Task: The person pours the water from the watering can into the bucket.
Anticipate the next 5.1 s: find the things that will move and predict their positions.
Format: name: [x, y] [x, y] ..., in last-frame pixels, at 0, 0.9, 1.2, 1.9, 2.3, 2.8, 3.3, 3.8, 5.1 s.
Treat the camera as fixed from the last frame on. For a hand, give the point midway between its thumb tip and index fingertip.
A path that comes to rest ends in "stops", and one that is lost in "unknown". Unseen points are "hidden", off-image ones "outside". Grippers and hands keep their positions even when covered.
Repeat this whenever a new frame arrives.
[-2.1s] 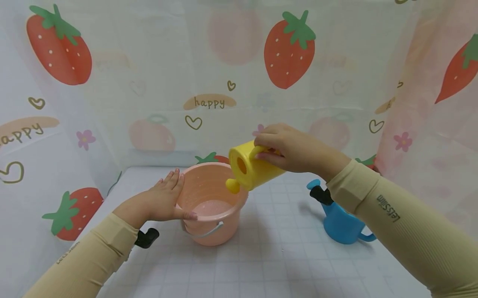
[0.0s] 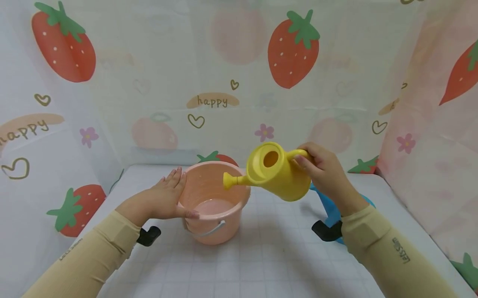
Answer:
yellow watering can: [279, 172] [288, 175] [291, 177] [298, 177] [304, 179] [305, 188] [297, 197] [292, 204] [287, 204]
right hand: [288, 156] [306, 158] [310, 161] [319, 165] [324, 168] [322, 181] [314, 193] [306, 199] [301, 202]

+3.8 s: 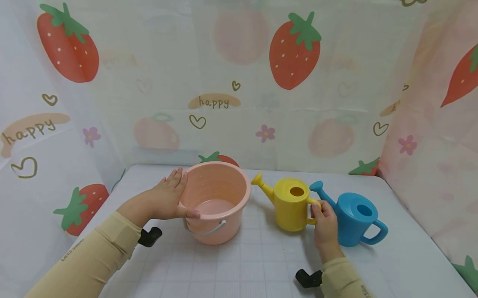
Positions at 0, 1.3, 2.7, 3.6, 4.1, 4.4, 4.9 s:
right hand: [306, 199] [301, 202] [306, 194] [323, 183] [346, 182] [355, 184] [368, 189]

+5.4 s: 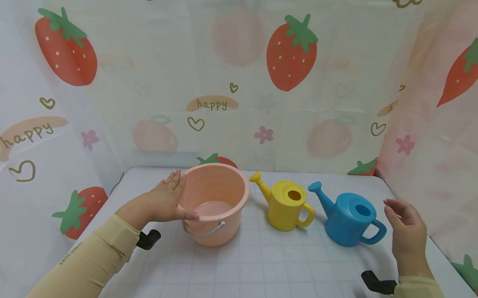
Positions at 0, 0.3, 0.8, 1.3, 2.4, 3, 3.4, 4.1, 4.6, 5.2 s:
blue watering can: [350, 219] [350, 219] [350, 219] [350, 218] [348, 217] [351, 215] [349, 213] [351, 202] [347, 196] [342, 188]
right hand: [374, 197] [375, 204] [367, 212] [361, 218] [360, 218] [363, 216] [362, 213] [366, 204] [364, 196] [360, 187]

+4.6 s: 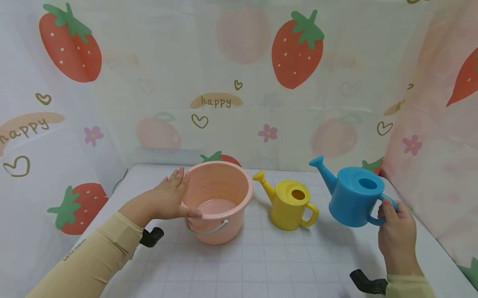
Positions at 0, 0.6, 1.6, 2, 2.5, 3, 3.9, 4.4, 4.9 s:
blue watering can: [356, 196] [347, 187] [306, 176] [292, 176] [275, 176] [269, 176] stops
right hand: [369, 196] [366, 187] [326, 173] [313, 169] [298, 167] [290, 164] [286, 161] stops

